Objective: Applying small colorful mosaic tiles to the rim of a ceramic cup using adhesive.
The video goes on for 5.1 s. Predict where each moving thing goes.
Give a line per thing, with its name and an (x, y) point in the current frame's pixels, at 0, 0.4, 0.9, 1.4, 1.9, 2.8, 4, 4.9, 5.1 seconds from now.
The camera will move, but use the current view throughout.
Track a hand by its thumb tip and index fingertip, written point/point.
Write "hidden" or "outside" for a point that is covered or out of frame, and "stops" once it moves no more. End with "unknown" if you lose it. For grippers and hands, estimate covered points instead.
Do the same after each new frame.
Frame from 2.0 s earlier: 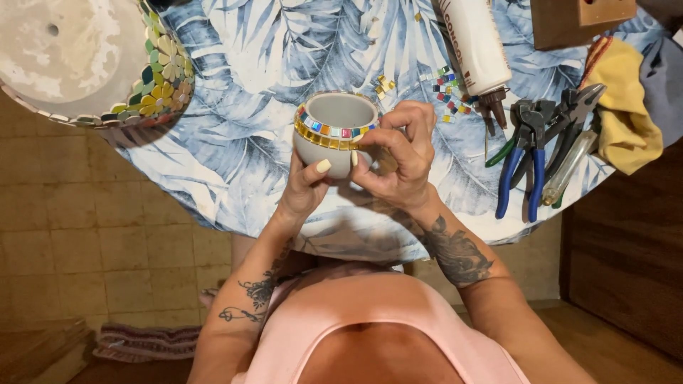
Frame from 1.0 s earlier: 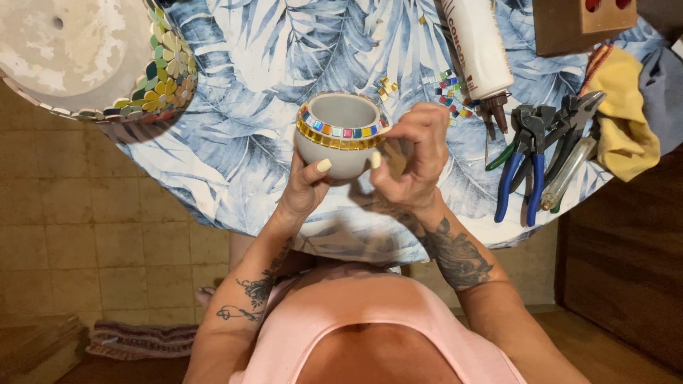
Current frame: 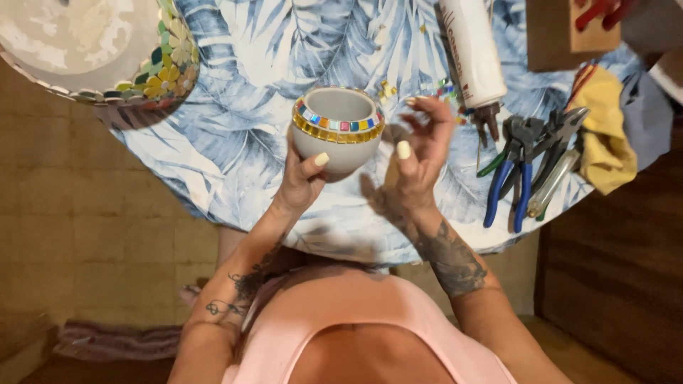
small gray ceramic cup with mosaic rim: (337, 130) (357, 61) (375, 75) (381, 82) (395, 85) (426, 89) (434, 93) (405, 97) (404, 96)
left hand: (324, 156)/(313, 105) (370, 96)/(338, 41) (391, 159)/(324, 69) (384, 168)/(326, 81) (388, 179)/(342, 91) (401, 193)/(402, 131) (402, 192)/(407, 138) (402, 158)/(397, 113) (405, 154)/(397, 108)
right hand: (403, 144)/(427, 99) (371, 96)/(391, 55) (421, 91)/(396, 65) (429, 92)/(398, 68) (439, 98)/(398, 70) (456, 96)/(418, 68) (451, 129)/(427, 107) (444, 136)/(420, 119) (445, 140)/(421, 123)

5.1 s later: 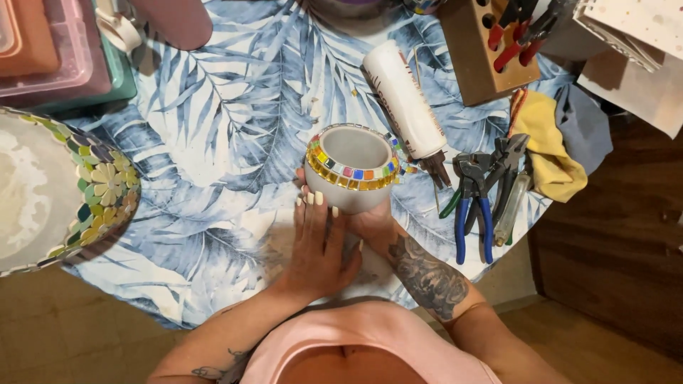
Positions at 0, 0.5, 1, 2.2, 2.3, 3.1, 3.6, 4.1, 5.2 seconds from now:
small gray ceramic cup with mosaic rim: (351, 166) (345, 167) (341, 168) (319, 175) (319, 176) (298, 188) (286, 187) (271, 186) (261, 190)
left hand: (360, 242)/(340, 210) (361, 242)/(331, 205) (355, 246)/(317, 206) (346, 245)/(265, 179) (345, 246)/(266, 179) (333, 243)/(276, 166) (290, 232)/(278, 177) (264, 224)/(251, 178) (260, 231)/(234, 177)
right hand: (404, 186)/(377, 172) (404, 187)/(378, 173) (374, 172)/(339, 151) (359, 187)/(340, 156) (357, 190)/(339, 157) (328, 224)/(346, 186) (327, 243)/(339, 191) (315, 262)/(326, 195) (316, 251)/(329, 211)

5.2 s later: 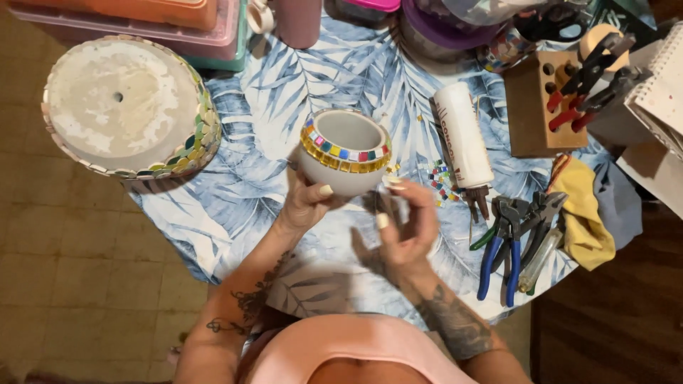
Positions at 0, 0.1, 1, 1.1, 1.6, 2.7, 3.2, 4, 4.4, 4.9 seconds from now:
left hand: (332, 186)/(325, 135) (332, 184)/(333, 139) (333, 181)/(328, 135) (334, 182)/(330, 137) (335, 183)/(335, 137) (338, 183)/(321, 129) (337, 181)/(318, 128) (303, 162)/(323, 119) (305, 159)/(335, 125) (284, 155)/(345, 146)
right hand: (375, 216)/(395, 187) (398, 197)/(426, 168) (359, 168)/(377, 147) (359, 167)/(379, 146) (362, 166)/(388, 141) (358, 168)/(372, 152) (358, 164)/(369, 154) (367, 173)/(387, 143) (377, 170)/(397, 139) (449, 149)/(456, 117)

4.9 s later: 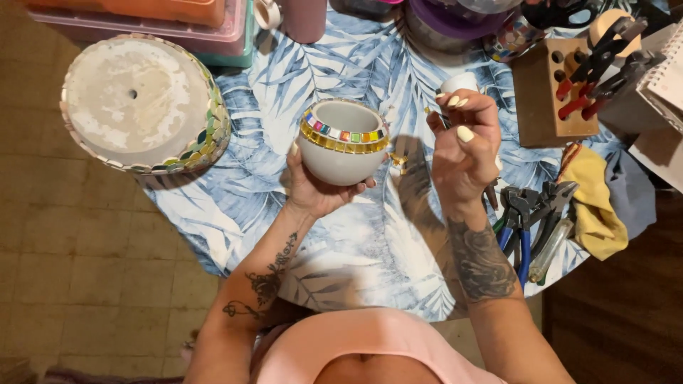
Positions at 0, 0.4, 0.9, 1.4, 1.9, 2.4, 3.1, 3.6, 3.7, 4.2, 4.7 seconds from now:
small gray ceramic cup with mosaic rim: (344, 141) (350, 142) (323, 132) (329, 137) (328, 141) (311, 134) (336, 125) (308, 114) (317, 118) (334, 125) (353, 134)
bunch of small gold mosaic tiles: (397, 160) (397, 160) (397, 160) (397, 160) (397, 160) (397, 160) (397, 160) (397, 160) (397, 160) (412, 171) hidden
left hand: (295, 147)/(355, 138) (307, 157)/(353, 130) (355, 164)/(271, 124) (357, 176)/(289, 126) (268, 143)/(359, 143) (273, 147)/(348, 136) (354, 173)/(300, 111) (332, 169)/(275, 123) (343, 168)/(285, 116) (357, 171)/(309, 120) (367, 173)/(318, 119)
right hand: (460, 136)/(467, 105) (471, 132)/(475, 104) (458, 124)/(462, 104) (456, 120)/(457, 105) (446, 122)/(449, 110) (432, 130)/(435, 114) (354, 175)/(358, 120) (440, 176)/(441, 149) (419, 187)/(419, 161) (407, 198)/(401, 186) (425, 208)/(417, 203)

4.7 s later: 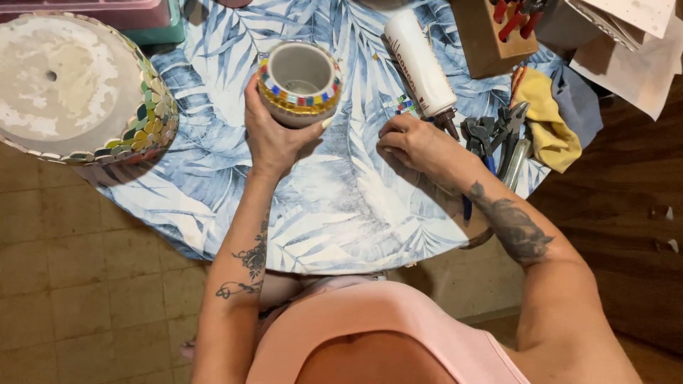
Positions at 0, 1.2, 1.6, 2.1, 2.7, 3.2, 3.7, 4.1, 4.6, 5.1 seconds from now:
small gray ceramic cup with mosaic rim: (300, 83) (300, 102) stops
left hand: (323, 121)/(260, 72) (318, 143)/(265, 84) (301, 172)/(230, 120) (311, 204)/(294, 188) (311, 200)/(298, 180) (310, 199)/(299, 180) (311, 198)/(301, 182) (307, 196)/(304, 187) stops
right hand: (388, 148)/(380, 145) (385, 108)/(391, 126) (400, 43)/(403, 59) (364, 60)/(369, 74) (391, 133)/(403, 145) (388, 141)/(395, 151) (375, 100)/(377, 112) (384, 72)/(379, 68) (396, 77)/(392, 73) (419, 66)/(434, 28)

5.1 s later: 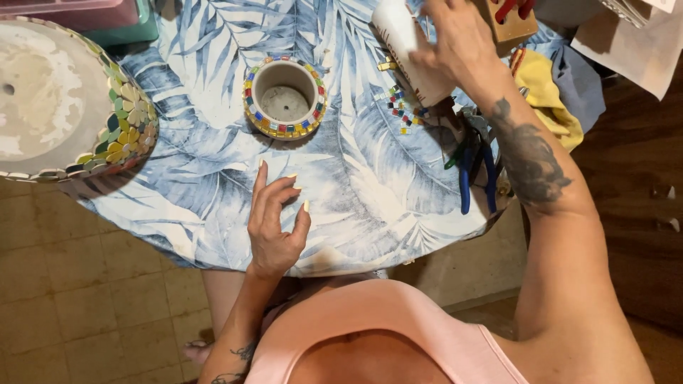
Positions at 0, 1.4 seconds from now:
white glue bottle with brown nozzle: (414, 55) (429, 26)
left hand: (301, 204)/(299, 195) (278, 222)/(265, 204)
right hand: (412, 55)/(427, 13) (312, 94)/(309, 43)

